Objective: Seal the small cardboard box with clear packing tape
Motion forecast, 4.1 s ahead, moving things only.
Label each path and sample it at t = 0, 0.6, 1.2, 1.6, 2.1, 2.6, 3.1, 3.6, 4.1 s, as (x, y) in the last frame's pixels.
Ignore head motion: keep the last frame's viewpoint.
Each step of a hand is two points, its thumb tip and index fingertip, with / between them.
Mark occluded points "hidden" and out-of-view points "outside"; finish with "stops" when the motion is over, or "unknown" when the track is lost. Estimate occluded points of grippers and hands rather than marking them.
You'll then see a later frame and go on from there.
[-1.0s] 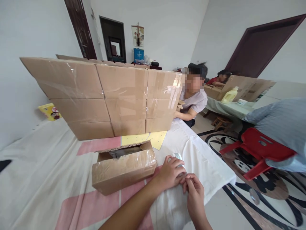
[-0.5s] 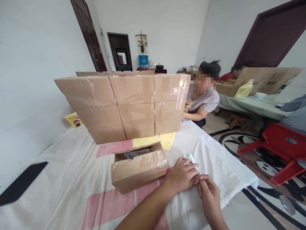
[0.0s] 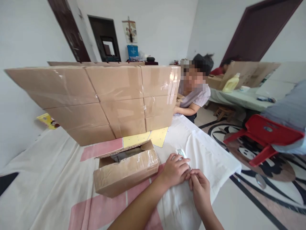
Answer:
small cardboard box: (127, 169) (127, 169) (127, 169) (127, 169) (131, 166) (132, 167) (132, 173) (131, 168) (130, 166)
strip of clear tape: hidden hidden (194, 175) (170, 167) (133, 155) (137, 154) (140, 160) (142, 153) (141, 152)
left hand: (190, 170)/(188, 170) (189, 170)/(190, 168) (192, 173)/(191, 172) (177, 174)/(178, 179) (133, 155)/(126, 166) (136, 154)/(132, 162) (141, 156)/(133, 166) (141, 153)/(136, 160) (141, 153)/(137, 160)
right hand: (191, 172)/(191, 175) (195, 176)/(194, 177) (195, 174)/(196, 176) (179, 168)/(178, 156) (150, 150)/(144, 150) (152, 153)/(146, 143) (152, 153)/(146, 147) (151, 152)/(145, 146) (151, 152)/(145, 143)

